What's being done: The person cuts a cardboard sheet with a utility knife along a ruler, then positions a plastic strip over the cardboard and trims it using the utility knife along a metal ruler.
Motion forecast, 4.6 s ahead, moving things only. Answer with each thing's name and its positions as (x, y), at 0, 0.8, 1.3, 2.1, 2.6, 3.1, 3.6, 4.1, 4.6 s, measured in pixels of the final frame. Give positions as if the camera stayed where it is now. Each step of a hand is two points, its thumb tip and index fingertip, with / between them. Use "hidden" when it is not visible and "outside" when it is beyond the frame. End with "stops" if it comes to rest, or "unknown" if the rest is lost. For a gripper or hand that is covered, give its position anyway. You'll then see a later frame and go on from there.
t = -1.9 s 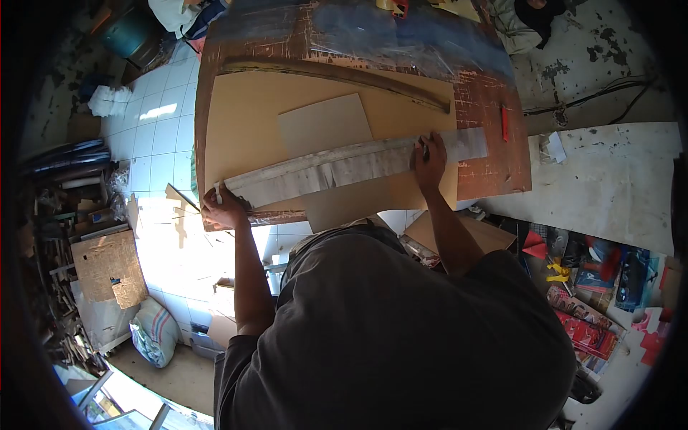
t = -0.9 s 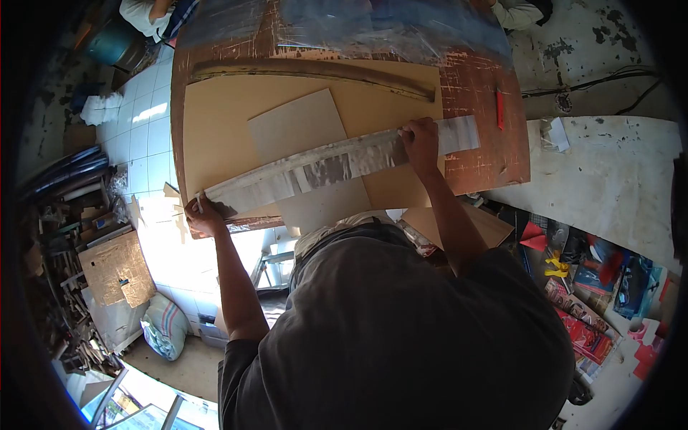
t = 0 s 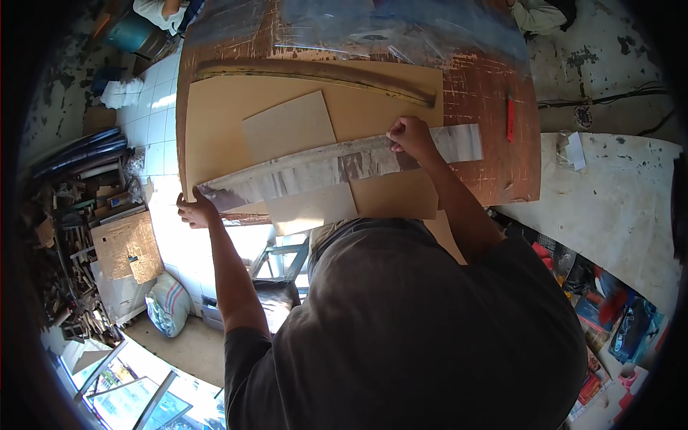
long steel ruler: (295, 159) (303, 178) (306, 185) (292, 131) (357, 129) (359, 133) (362, 133) stops
left hand: (196, 184)/(186, 193) (337, 170)/(334, 158) (335, 176)/(334, 166) (197, 105)/(201, 109) (286, 138)/(283, 137) (298, 144)/(297, 144) (302, 144)/(300, 142) (307, 143)/(306, 144) (307, 145)/(306, 148)
right hand: (389, 133)/(393, 134) (391, 134)/(396, 134) (389, 130)/(396, 132) (405, 173)/(393, 169) (465, 120)/(468, 118) (468, 120)/(472, 117) (471, 120)/(474, 115) stops

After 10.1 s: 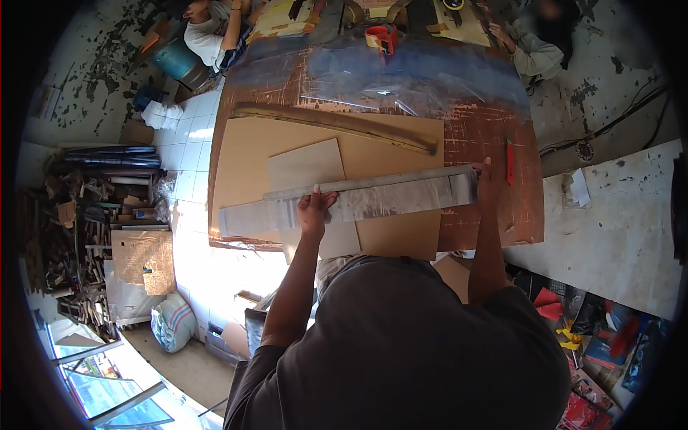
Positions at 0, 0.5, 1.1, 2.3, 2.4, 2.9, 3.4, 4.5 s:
right hand: (488, 160)/(478, 163) (486, 158)/(492, 151) (483, 160)/(490, 152) (483, 159)/(490, 153) (483, 159)/(489, 154) (483, 160)/(485, 157) (482, 158)/(483, 156) (480, 160)/(477, 161)

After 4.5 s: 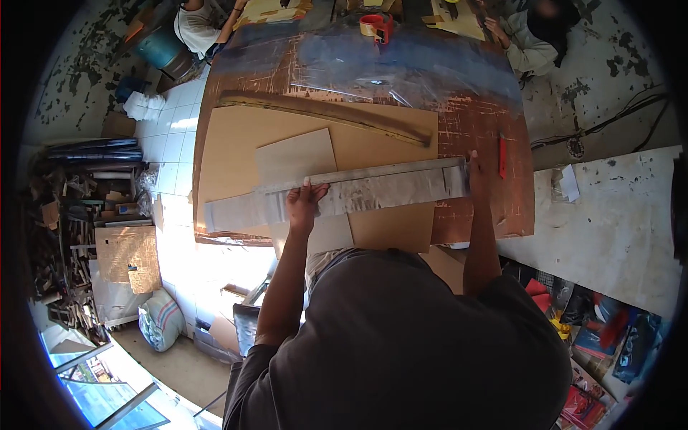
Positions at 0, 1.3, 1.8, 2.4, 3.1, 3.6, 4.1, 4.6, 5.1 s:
long steel ruler: (361, 172) (365, 173) (365, 175) (363, 176) (365, 176) (365, 176) (363, 176) (358, 170) (380, 149)
right hand: (474, 154)/(470, 154) (468, 162)/(468, 157) (469, 163)/(468, 159) (467, 164)/(467, 161) (467, 165)/(468, 162) (468, 164)/(468, 161) (468, 164)/(468, 161) (476, 159)/(477, 154) (376, 157)/(369, 153)

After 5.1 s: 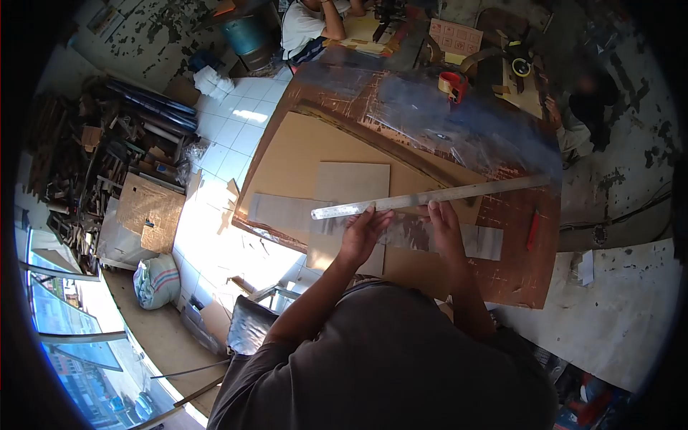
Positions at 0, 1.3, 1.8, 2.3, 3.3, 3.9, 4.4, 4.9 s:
long steel ruler: (435, 196) (296, 205) (328, 208) (343, 210) (344, 210) (345, 209) (343, 206) (339, 213)
left hand: (369, 208)/(378, 206) (253, 195)/(251, 197) (256, 195)/(252, 198) (257, 196)/(253, 201) (257, 196)/(253, 200) (257, 196)/(253, 200) (327, 205)/(327, 193) (356, 223)/(360, 213)
right hand: (431, 202)/(424, 196) (328, 215)/(339, 206) (358, 221)/(364, 209) (431, 225)/(437, 221) (434, 219)/(437, 218) stops

